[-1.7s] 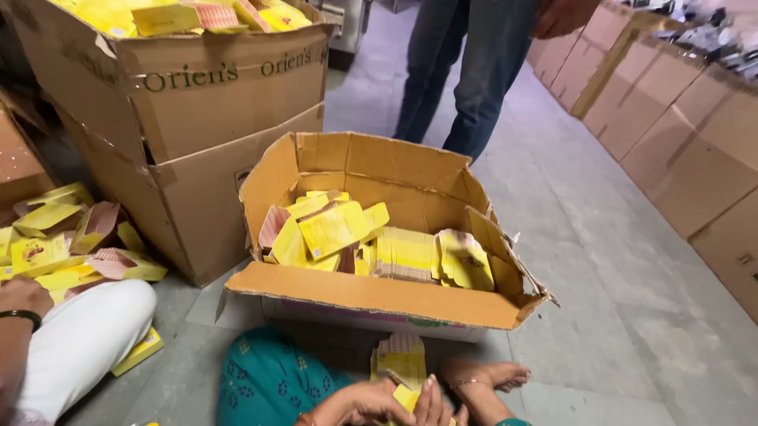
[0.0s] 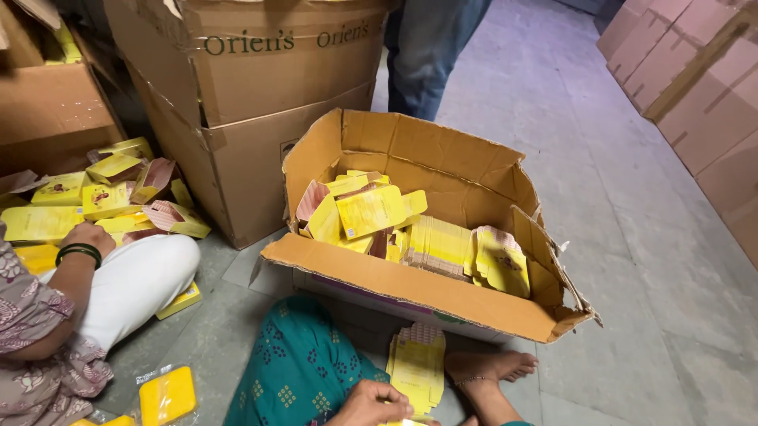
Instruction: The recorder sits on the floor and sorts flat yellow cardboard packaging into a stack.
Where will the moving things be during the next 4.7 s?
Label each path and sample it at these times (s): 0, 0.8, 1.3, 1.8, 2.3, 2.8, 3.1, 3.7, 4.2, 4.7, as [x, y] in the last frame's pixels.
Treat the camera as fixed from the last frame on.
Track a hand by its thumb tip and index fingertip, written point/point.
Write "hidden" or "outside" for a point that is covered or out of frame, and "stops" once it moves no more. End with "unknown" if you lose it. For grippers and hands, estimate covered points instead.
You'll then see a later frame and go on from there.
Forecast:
yellow cardboard carton: [406, 422] outside hidden hidden hidden hidden hidden hidden hidden hidden
yellow cardboard carton: [417, 367] [417, 367] [417, 367] [421, 360] [431, 368] [439, 373] [434, 370] [395, 416] [389, 419] [370, 407]
left hand: [407, 405]/[405, 409] [374, 414]/[386, 399] [304, 309]/[289, 324] [426, 353]/[442, 308] [445, 359]/[442, 332] [449, 357]/[445, 341] [427, 351]/[433, 350] [390, 373]/[402, 361] [394, 367]/[399, 361] [350, 371]/[361, 357]
right hand: [509, 363]/[533, 374] outside/[411, 408] [448, 402]/[472, 381] [458, 408]/[491, 393] [410, 388]/[469, 351] [435, 377]/[453, 362] [439, 383]/[450, 362] [396, 412]/[413, 385] [391, 418]/[417, 390] [411, 397]/[416, 373]

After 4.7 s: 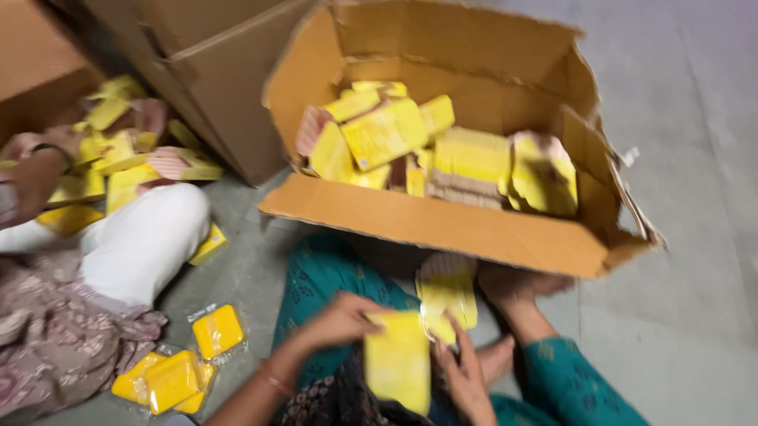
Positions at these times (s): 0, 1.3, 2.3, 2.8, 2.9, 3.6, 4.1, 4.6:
yellow cardboard carton: [447, 296] [453, 308] [469, 314] [477, 309] [471, 309] [509, 303] [493, 307] [450, 335]
left hand: [373, 328]/[384, 310] [449, 295]/[454, 267] [454, 329]/[448, 329] [466, 336]/[465, 331] [467, 337]/[459, 336] [472, 294]/[470, 276] [463, 271]/[475, 285] [433, 303]/[450, 285]
right hand: [441, 345]/[446, 319] [472, 336]/[508, 316] [451, 318]/[491, 286] [450, 330]/[482, 298] [444, 339]/[482, 300] [482, 311]/[495, 305] [473, 322]/[512, 303] [442, 335]/[458, 321]

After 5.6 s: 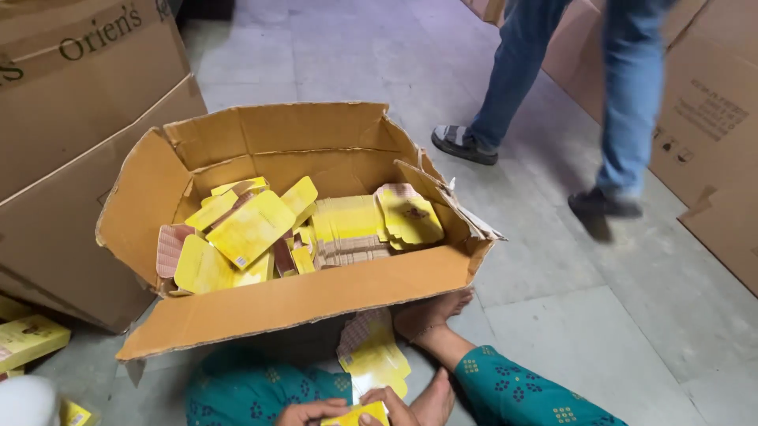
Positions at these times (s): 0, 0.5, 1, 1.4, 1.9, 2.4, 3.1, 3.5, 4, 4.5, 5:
yellow cardboard carton: [373, 357] [373, 357] [383, 350] [390, 338] [379, 326] [331, 376] [342, 394] outside outside outside hidden
left hand: [330, 422]/[342, 407] [265, 349]/[250, 328] [375, 353]/[380, 310] [390, 344]/[389, 336] [389, 340]/[382, 348] [369, 382]/[357, 376] [322, 371]/[327, 373] [329, 387]/[343, 367] [317, 399]/[320, 388] outside/[323, 420] [279, 388]/[277, 365]
right hand: [363, 420]/[367, 401] [442, 358]/[462, 333] [426, 384]/[451, 357] [368, 377]/[411, 321] [373, 361]/[401, 318] [362, 392]/[356, 361] [355, 398]/[373, 351] [343, 420]/[354, 392] outside/[348, 396] outside/[345, 416] [414, 366]/[434, 336]

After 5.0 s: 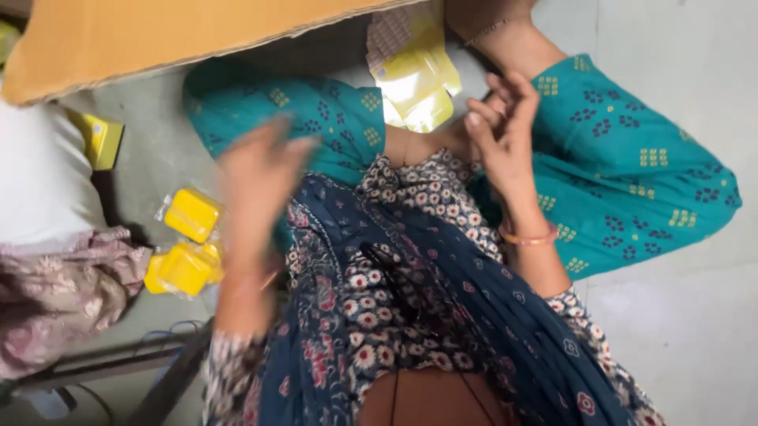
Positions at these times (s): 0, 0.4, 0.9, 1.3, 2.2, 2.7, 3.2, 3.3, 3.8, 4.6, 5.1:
yellow cardboard carton: [413, 73] [418, 69] [406, 99] [370, 104] [348, 182] [345, 189] [342, 205] [322, 197] hidden hidden hidden
yellow cardboard carton: hidden hidden hidden hidden [401, 71] [401, 71] [401, 71] [401, 71] [401, 71] [380, 65] [338, 144]
left hand: [293, 143]/[285, 116] [433, 102]/[441, 41] [429, 88]/[414, 73] [420, 121]/[408, 103] [332, 145]/[344, 121] [331, 158]/[329, 137] [316, 195]/[320, 168] [267, 183]/[266, 161] [411, 92]/[401, 55] [428, 71]/[409, 67] [348, 107]/[339, 82]
right hand: [466, 116]/[504, 73] [487, 140]/[536, 111] [391, 154]/[443, 66] [381, 146]/[402, 91] [356, 193]/[368, 150] [355, 193]/[372, 147] [351, 182]/[355, 158] [348, 181]/[353, 132] [470, 116]/[508, 75] [393, 115]/[440, 39] [407, 119]/[409, 96]

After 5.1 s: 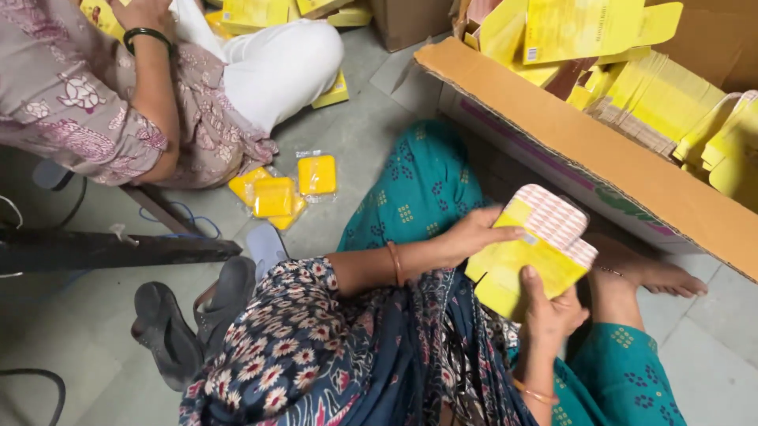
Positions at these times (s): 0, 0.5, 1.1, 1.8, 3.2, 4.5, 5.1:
yellow cardboard carton: [529, 252] [494, 282] [506, 277] [519, 274] hidden hidden hidden
yellow cardboard carton: hidden [554, 231] [554, 231] [554, 231] [563, 234] [478, 284] [474, 273]
left hand: [521, 233]/[526, 214] [501, 242]/[519, 229] [497, 258]/[504, 244] [450, 250]/[467, 237] [572, 256]/[558, 245] [482, 246]/[505, 232] [478, 244]/[493, 226]
right hand: [535, 271]/[548, 259] [497, 288]/[529, 270] [481, 288]/[523, 265] [488, 266]/[514, 249] [529, 260]/[594, 235] [491, 295]/[509, 276] [482, 279]/[511, 257]

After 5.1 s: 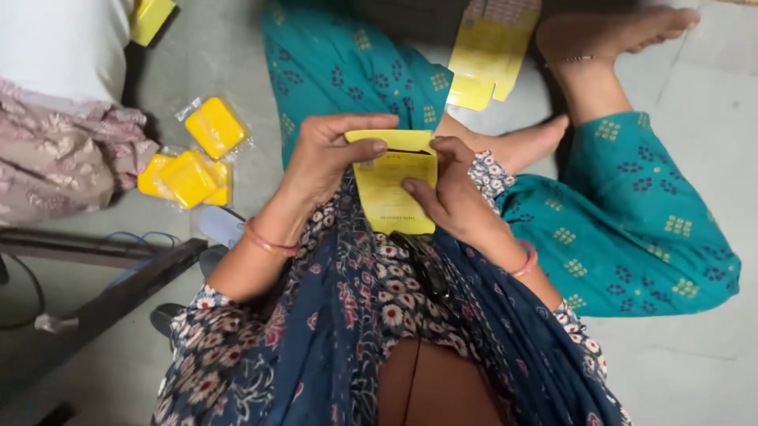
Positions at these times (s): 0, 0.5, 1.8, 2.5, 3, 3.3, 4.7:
yellow cardboard carton: [396, 181] [329, 145] hidden hidden hidden hidden hidden
yellow cardboard carton: [490, 53] [490, 53] [504, 92] [458, 156] [444, 178] [437, 180] hidden
left hand: [380, 150]/[388, 119] [270, 120]/[269, 105] [523, 132]/[514, 110] [435, 110]/[454, 107] [425, 151]/[431, 130] [410, 149]/[416, 135] outside
right hand: [408, 182]/[426, 142] [423, 164]/[450, 112] [504, 122]/[526, 99] [456, 174]/[480, 132] [433, 187]/[456, 151] [425, 189]/[467, 126] [542, 134]/[566, 110]

